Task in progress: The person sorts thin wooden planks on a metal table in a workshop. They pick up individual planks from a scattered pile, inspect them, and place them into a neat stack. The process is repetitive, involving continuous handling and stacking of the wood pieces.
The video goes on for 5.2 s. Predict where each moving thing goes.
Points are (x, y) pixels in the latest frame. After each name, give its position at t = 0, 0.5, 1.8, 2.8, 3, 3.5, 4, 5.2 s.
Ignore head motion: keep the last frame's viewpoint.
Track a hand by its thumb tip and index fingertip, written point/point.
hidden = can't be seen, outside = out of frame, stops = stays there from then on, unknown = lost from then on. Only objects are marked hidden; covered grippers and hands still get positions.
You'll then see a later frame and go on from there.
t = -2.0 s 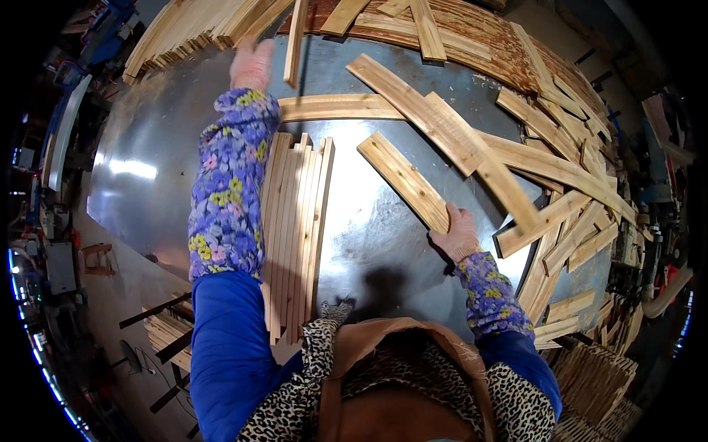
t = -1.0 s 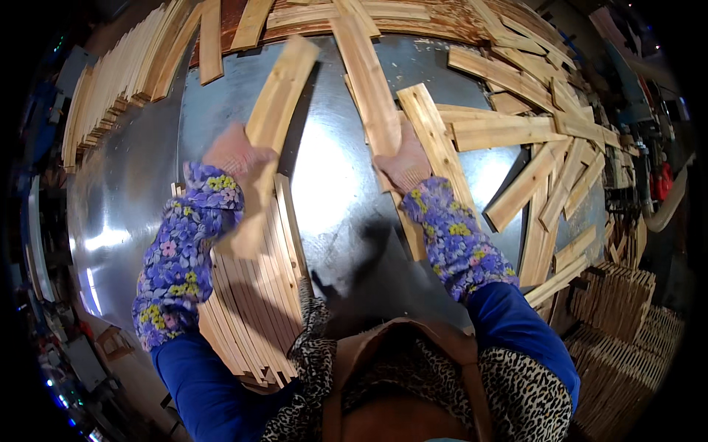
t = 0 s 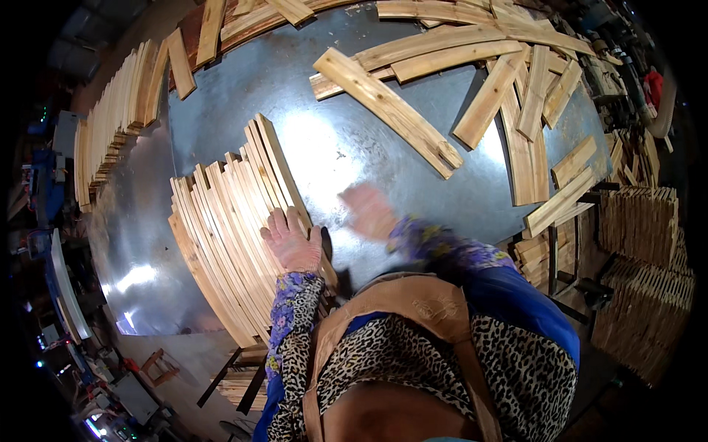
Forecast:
yellowish wooden plank: (289, 188) (284, 171) (284, 171) (284, 171) (284, 171) hidden hidden hidden
knotty wooden plank: (391, 109) (297, 85) hidden hidden hidden hidden hidden hidden
long wooden plank: (415, 46) (415, 46) (263, 82) (282, 94) (275, 86) (263, 107) (255, 173) (291, 191)
pale long wooden plank: hidden (282, 3) (282, 3) (295, 5) outside (335, 81) (307, 192) (307, 192)
left hand: (317, 229)/(290, 208) (318, 228)/(293, 212) (322, 169)/(306, 159) (321, 179)/(313, 175) (312, 164)/(305, 161) (312, 169)/(301, 154) (273, 238)/(289, 229) (345, 251)/(315, 232)
right hand: (347, 222)/(342, 194) (346, 129)/(360, 89) (311, 103)/(305, 90) (323, 9)/outside (321, 1)/outside (356, 108)/(356, 105) (377, 162)/(381, 134) (336, 138)/(332, 120)

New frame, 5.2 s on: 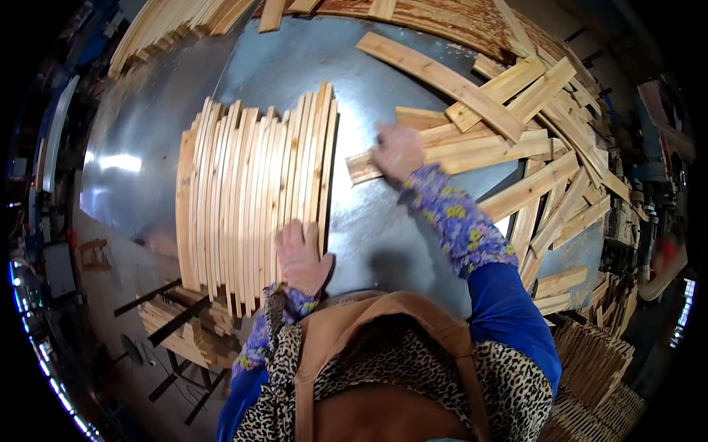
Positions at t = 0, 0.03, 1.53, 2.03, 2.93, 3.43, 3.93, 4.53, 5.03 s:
brownish wooden plank: hidden hidden (440, 137) (429, 136) (410, 191) (339, 172) (339, 172) (339, 172) hidden
smooth wooden plank: hidden hidden (482, 114) (485, 90) (469, 178) (356, 177) (356, 177) (356, 177) hidden
wooden plank with small knots: hidden hidden (477, 239) (477, 239) (477, 239) (477, 239) (482, 237) (400, 192) (359, 188)
tan wooden plank: hidden hidden (512, 263) (512, 263) (512, 263) (512, 263) (498, 266) (439, 201) (369, 188)
grained wooden planks: hidden hidden hidden hidden hidden (517, 162) (517, 162) (517, 162) (513, 135)
left hand: (328, 256)/(311, 225) (328, 255)/(312, 225) (367, 228)/(356, 204) (391, 151)/(385, 120) (368, 252)/(364, 262) (364, 266)/(357, 241) (408, 274)/(411, 240) (365, 269)/(352, 246) (373, 266)/(365, 237)
right hand: (376, 152)/(381, 135) (398, 134)/(403, 115) (357, 209)/(366, 189) (467, 144)/(492, 133) (445, 218)/(432, 198) (385, 250)/(396, 227) (495, 292)/(508, 267) (431, 199)/(425, 195) (500, 190)/(521, 173)

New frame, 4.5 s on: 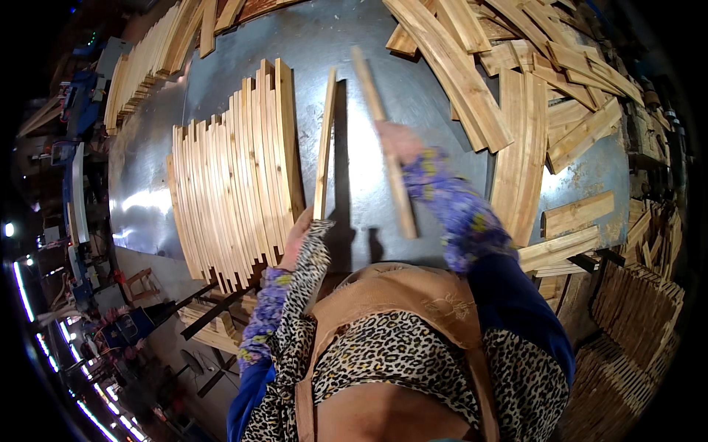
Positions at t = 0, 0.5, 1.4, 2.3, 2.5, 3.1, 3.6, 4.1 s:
wooden plank with small knots: (325, 146) (295, 154) (295, 154) hidden hidden hidden hidden hidden
tan wooden plank: (386, 144) (307, 152) (307, 152) hidden hidden hidden hidden hidden
grained wooden planks: (454, 72) (443, 49) (342, 145) (335, 149) (355, 135) (367, 114) (367, 129) (484, 153)
wooden plank with dark knot: hidden hidden (368, 153) (591, 224) (601, 259) (559, 276) (562, 284) (562, 284)
pair of pale wooden planks: (559, 248) (559, 248) (559, 248) (559, 248) (559, 248) (559, 248) (550, 252) (519, 163)
left hand: (324, 230)/(312, 211) (333, 226)/(317, 198) (343, 189)/(355, 178) (359, 193)/(347, 182) (385, 190)/(358, 173) (375, 178)/(347, 149) (380, 191)/(348, 163) (444, 235)/(438, 188)
right hand: (372, 144)/(372, 143) (456, 113)/(478, 88) (385, 179)/(382, 171) (571, 251)/(576, 244) (585, 284)/(590, 282) (533, 277)/(534, 277) (521, 263)/(512, 262) (463, 211)/(454, 211)

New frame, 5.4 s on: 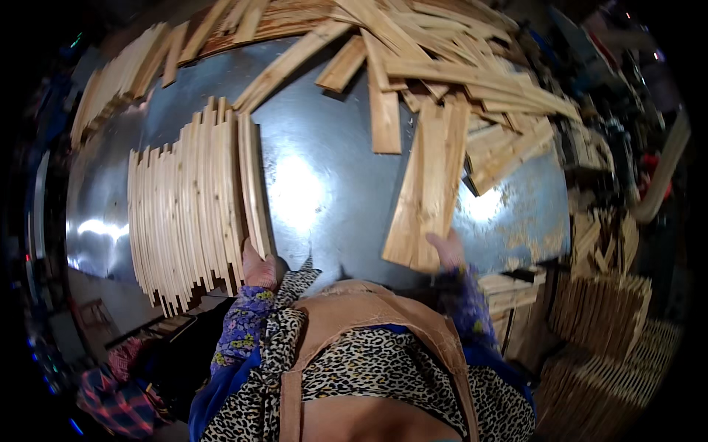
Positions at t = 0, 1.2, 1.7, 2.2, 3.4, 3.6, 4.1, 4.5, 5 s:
grained wooden planks: (252, 186) (258, 189) (252, 181) (283, 166) stops
dark-streaked wooden plank: (290, 64) (290, 70) (360, 145) (356, 146) (332, 166) (342, 176) (483, 206) (515, 306) (505, 287)
left hand: (268, 255)/(248, 237) (225, 229)/(253, 227) (265, 239)/(251, 217) (325, 191)/(312, 188) (315, 205)/(323, 197) (327, 213)/(324, 198) (439, 252)/(441, 232) (431, 290)/(433, 278) (430, 293)/(431, 281)
right hand: (430, 239)/(437, 228) (299, 65)/(301, 69) (371, 142)/(362, 142) (419, 54)/(422, 38) (343, 152)/(311, 152) (350, 162)/(333, 140) (443, 263)/(453, 248) (485, 315)/(491, 314) (486, 282)/(482, 289)

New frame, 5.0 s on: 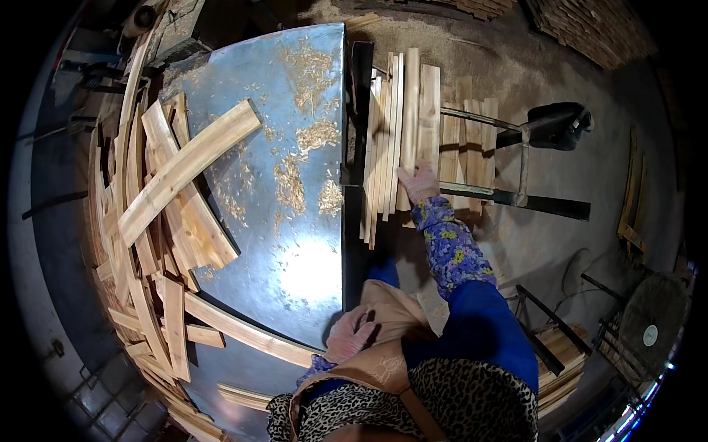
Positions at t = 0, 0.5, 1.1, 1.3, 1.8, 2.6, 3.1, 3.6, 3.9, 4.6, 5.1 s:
grained wooden planks: (249, 398) (249, 398) (249, 398) (249, 398) (249, 398) (268, 404) outside (243, 440) (234, 431) (228, 432) hidden
streaked long wooden plank: hidden hidden hidden hidden hidden (198, 393) (219, 409) (219, 400) (219, 415) (224, 380) (231, 410)
left hand: (372, 324)/(363, 306) (365, 319)/(362, 304) (364, 320)/(363, 304) (365, 318)/(363, 303) (373, 320)/(370, 301) (312, 408)/(302, 414) outside outside (258, 439)/(249, 441) (237, 441)/outside (284, 439)/(272, 432)
right hand: (402, 169)/(416, 164) (418, 171)/(420, 164) (418, 174)/(425, 165) (407, 168)/(418, 164) (388, 172)/(394, 162) (326, 337)/(331, 316) (213, 386)/(194, 382) (223, 382)/(208, 376) (227, 401)/(208, 396) (258, 390)/(245, 368) (246, 407)/(253, 395)

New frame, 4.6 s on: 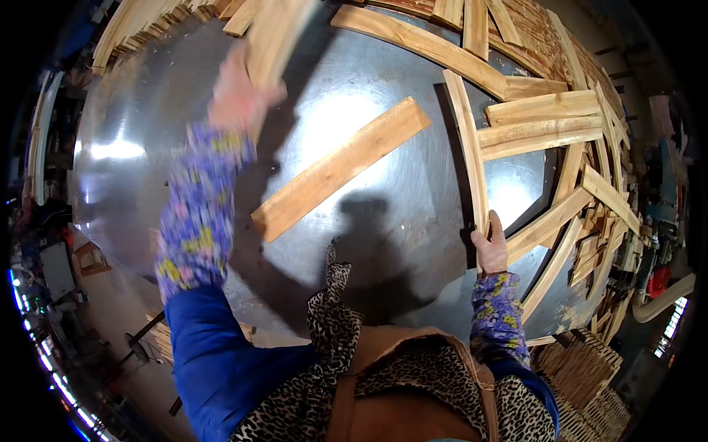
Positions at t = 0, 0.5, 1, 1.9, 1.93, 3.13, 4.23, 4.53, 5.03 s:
orange-toned wooden plank: (340, 166) (352, 161) (372, 239) (377, 230) (373, 231) (352, 196) (385, 198) (375, 217) (372, 217)
streaked long wooden plank: (470, 160) (475, 187) (396, 253) (405, 245) (402, 246) (376, 206) (414, 218) (403, 239) (400, 234)
broad wooden plank: hidden (548, 244) (548, 244) (508, 262) (500, 262) (422, 234) (472, 270) (459, 305) (443, 295)
golden wooden plank: (420, 44) (420, 44) (420, 44) (420, 44) (420, 44) (513, 171) hidden hidden hidden
two thin wooden planks: hidden hidden hidden hidden hidden (571, 231) (567, 251) (491, 245) (429, 262)
left hand: (284, 86)/(248, 45) (326, 233)/(308, 185) (390, 288)/(351, 261) (392, 286)/(361, 256) (390, 286)/(358, 257) (367, 281)/(326, 246) (380, 274)/(348, 240) (391, 273)/(356, 241) (393, 284)/(355, 253)
right hand: (472, 233)/(487, 213) (475, 221)/(456, 213) (402, 261)/(402, 243) (464, 270)/(458, 259) (456, 269)/(453, 259) (509, 240)/(527, 218) (549, 287)/(557, 274) (491, 243)/(471, 250) (475, 217)/(490, 198)

